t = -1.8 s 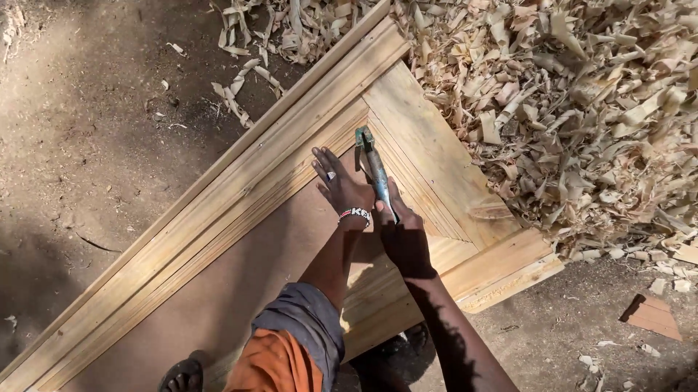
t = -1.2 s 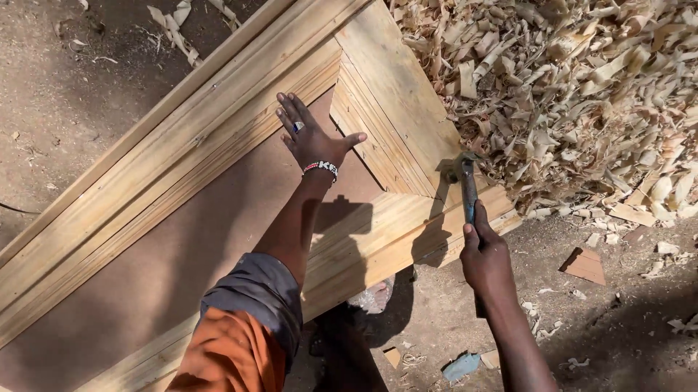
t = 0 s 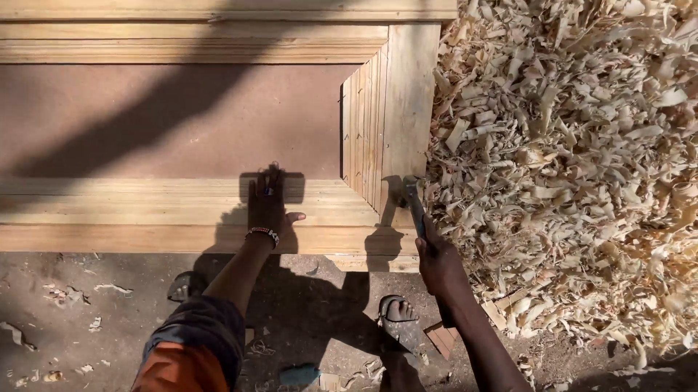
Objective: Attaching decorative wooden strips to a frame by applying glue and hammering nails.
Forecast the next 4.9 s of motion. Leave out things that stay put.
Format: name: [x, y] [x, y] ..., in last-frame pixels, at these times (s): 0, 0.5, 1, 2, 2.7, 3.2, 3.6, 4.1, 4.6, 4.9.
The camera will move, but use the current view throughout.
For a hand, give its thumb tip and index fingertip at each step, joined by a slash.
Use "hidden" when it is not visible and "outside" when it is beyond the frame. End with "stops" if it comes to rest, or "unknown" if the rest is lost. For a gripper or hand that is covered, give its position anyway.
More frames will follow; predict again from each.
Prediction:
green claw hammer with blue handle: [418, 215] [419, 233] [369, 207] [394, 174] [365, 128] [378, 113] [388, 111] [376, 128] [371, 121] [370, 113]
left hand: [305, 216]/[282, 168] [306, 215]/[284, 167] [306, 222]/[283, 177] [335, 144]/[331, 122] [335, 130]/[333, 115] [331, 136]/[331, 122] [331, 136]/[334, 120] [331, 127]/[333, 113] [334, 138]/[330, 120] [337, 136]/[336, 121]
right hand: [419, 240]/[423, 217] [426, 262]/[431, 232] [386, 238]/[384, 215] [412, 217]/[416, 187] [387, 172]/[383, 151] [401, 167]/[399, 148] [408, 168]/[407, 151] [403, 176]/[401, 161] [397, 164]/[394, 145] [395, 162]/[392, 142]

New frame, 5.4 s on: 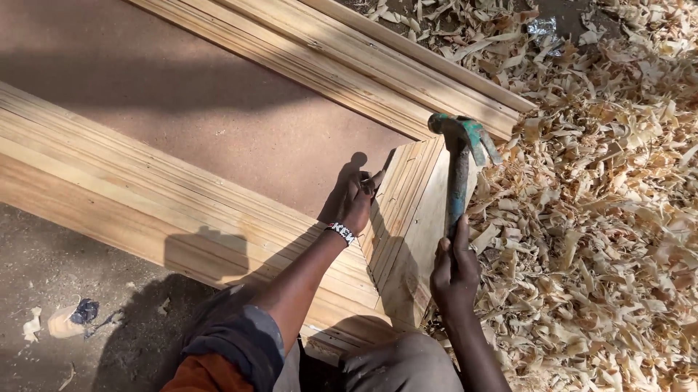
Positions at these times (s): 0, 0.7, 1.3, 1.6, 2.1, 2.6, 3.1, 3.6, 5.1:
green claw hammer with blue handle: [458, 174] [465, 183] [440, 186] [444, 191] [474, 186] [439, 189] [471, 194] [438, 185] [479, 221]
left hand: [374, 183]/[370, 177] [374, 196]/[377, 178] [384, 204]/[386, 184] [387, 203]/[389, 183] [382, 201]/[382, 180] [382, 203]/[383, 185] [378, 201]/[378, 179] [386, 202]/[382, 182] [370, 201]/[378, 181]
right hand: [440, 242]/[453, 218] [455, 246]/[466, 224] [438, 248]/[448, 225] [438, 251]/[449, 226] [450, 251]/[465, 228] [439, 245]/[449, 221] [445, 252]/[459, 227] [440, 242]/[450, 215] [470, 285]/[489, 258]

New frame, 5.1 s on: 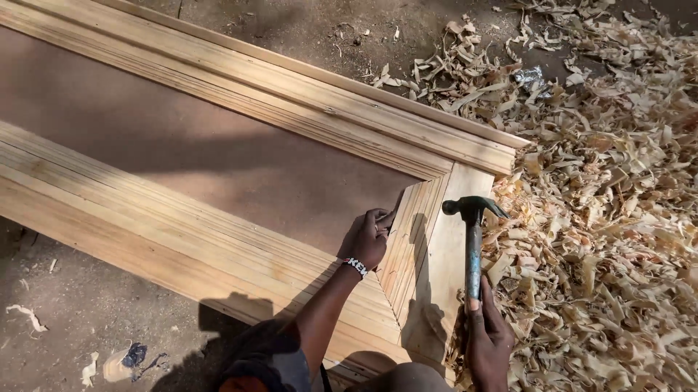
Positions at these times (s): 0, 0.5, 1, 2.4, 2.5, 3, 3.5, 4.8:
green claw hammer with blue handle: [473, 245] [477, 291] [427, 304] [428, 311] [414, 294] [433, 291] stops
left hand: [379, 235]/[385, 216] [358, 269]/[367, 250] [351, 288]/[364, 263] [353, 273]/[353, 252] [351, 282]/[351, 252] [351, 282]/[343, 249] [353, 279]/[345, 247] [345, 281]/[342, 250]
right hand: [471, 304]/[488, 279] [484, 357]/[493, 325] [448, 375]/[452, 337] [448, 369]/[445, 342] [445, 356]/[441, 329] [460, 360]/[456, 334] [461, 348]/[456, 320] [468, 356]/[463, 333]

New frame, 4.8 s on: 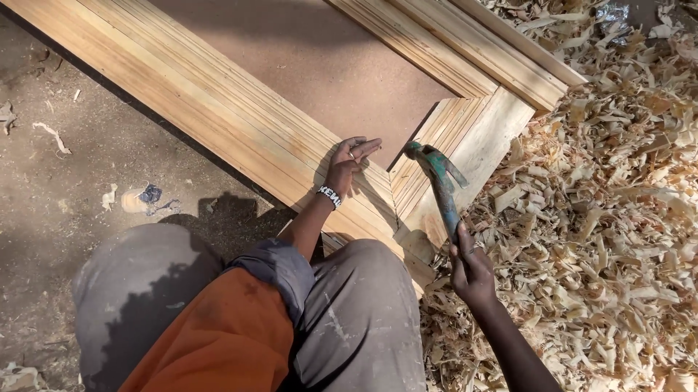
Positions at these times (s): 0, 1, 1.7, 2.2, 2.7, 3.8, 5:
green claw hammer with blue handle: [443, 193] [439, 177] [429, 195] [439, 196] [461, 212] [436, 204] [447, 199]
left hand: [361, 169]/[366, 138] [353, 167]/[362, 135] [361, 170]/[370, 143] [370, 173]/[381, 148] [372, 173]/[384, 157] stops
right hand: [455, 255]/[458, 234] [443, 239]/[451, 217] [440, 252]/[444, 228] [451, 256]/[456, 233] [456, 261]/[464, 239] [451, 257]/[453, 237] [454, 255]/[461, 232]

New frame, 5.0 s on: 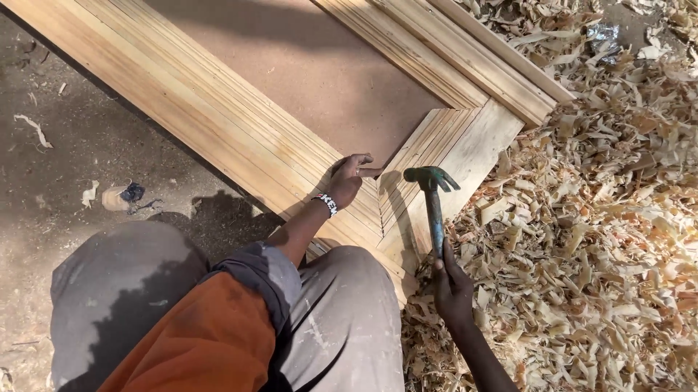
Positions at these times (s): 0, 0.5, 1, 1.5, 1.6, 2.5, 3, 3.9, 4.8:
green claw hammer with blue handle: [433, 209] [436, 193] [458, 186] [448, 181] [453, 184] [459, 175] [446, 168] [442, 176] [439, 172]
right hand: [437, 267]/[446, 243] [440, 246]/[449, 225] [450, 242]/[462, 221] [450, 237]/[459, 213] [455, 236]/[464, 212] [463, 225]/[471, 201] [458, 223]/[466, 199] [458, 224]/[464, 202] [448, 225]/[455, 202]

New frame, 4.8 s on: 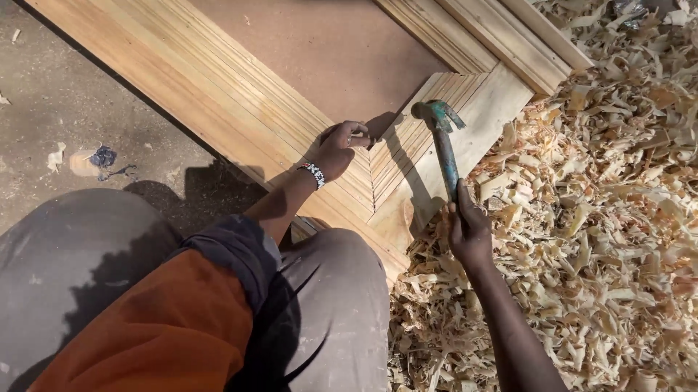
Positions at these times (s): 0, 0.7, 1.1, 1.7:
green claw hammer with blue handle: [444, 149] [463, 127] [450, 129] [447, 122]
right hand: [450, 207]/[459, 182] [456, 192]/[467, 166] [454, 199]/[463, 174] [452, 182]/[463, 157]

